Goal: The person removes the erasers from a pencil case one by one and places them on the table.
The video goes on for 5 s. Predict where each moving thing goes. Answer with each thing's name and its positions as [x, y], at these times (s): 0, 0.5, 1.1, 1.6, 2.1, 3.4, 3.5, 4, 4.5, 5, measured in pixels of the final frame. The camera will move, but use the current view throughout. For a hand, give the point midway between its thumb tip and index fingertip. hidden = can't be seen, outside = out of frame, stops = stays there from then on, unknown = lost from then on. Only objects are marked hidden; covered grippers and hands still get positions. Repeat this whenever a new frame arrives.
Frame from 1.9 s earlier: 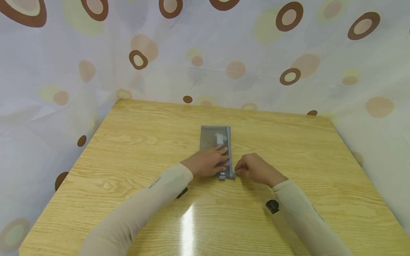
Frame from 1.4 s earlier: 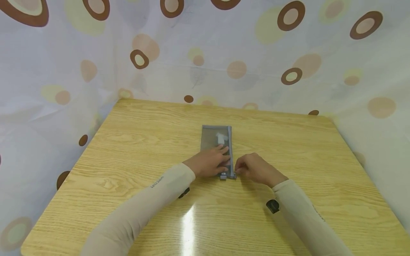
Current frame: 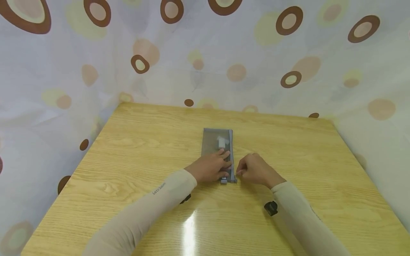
right hand: [243, 171] [243, 170] [241, 169] [241, 169] [240, 169] [242, 166] stops

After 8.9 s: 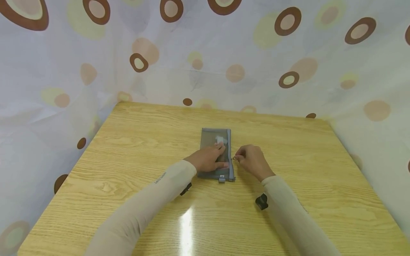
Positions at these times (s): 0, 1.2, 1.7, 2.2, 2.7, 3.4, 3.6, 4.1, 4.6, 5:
right hand: [239, 156] [238, 153] [239, 152] [238, 151] [238, 152] [238, 150] [237, 150] [238, 149] stops

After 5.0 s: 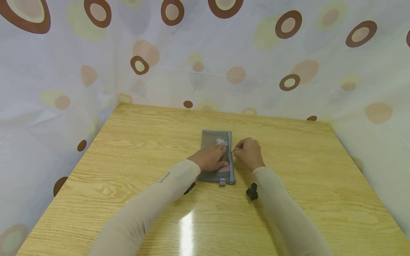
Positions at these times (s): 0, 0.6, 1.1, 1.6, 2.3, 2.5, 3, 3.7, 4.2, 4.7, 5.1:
right hand: [239, 150] [239, 148] [238, 147] [238, 147] [238, 145] [238, 145] [239, 142] stops

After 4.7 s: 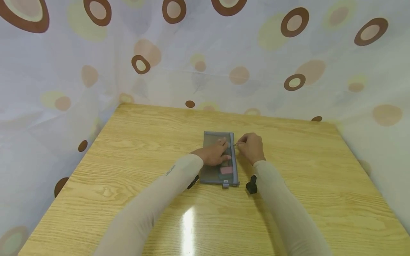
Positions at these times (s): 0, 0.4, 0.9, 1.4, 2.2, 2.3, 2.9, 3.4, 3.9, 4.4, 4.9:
right hand: [242, 143] [241, 141] [241, 140] [241, 140] [240, 140] [239, 140] [240, 139] [241, 137] stops

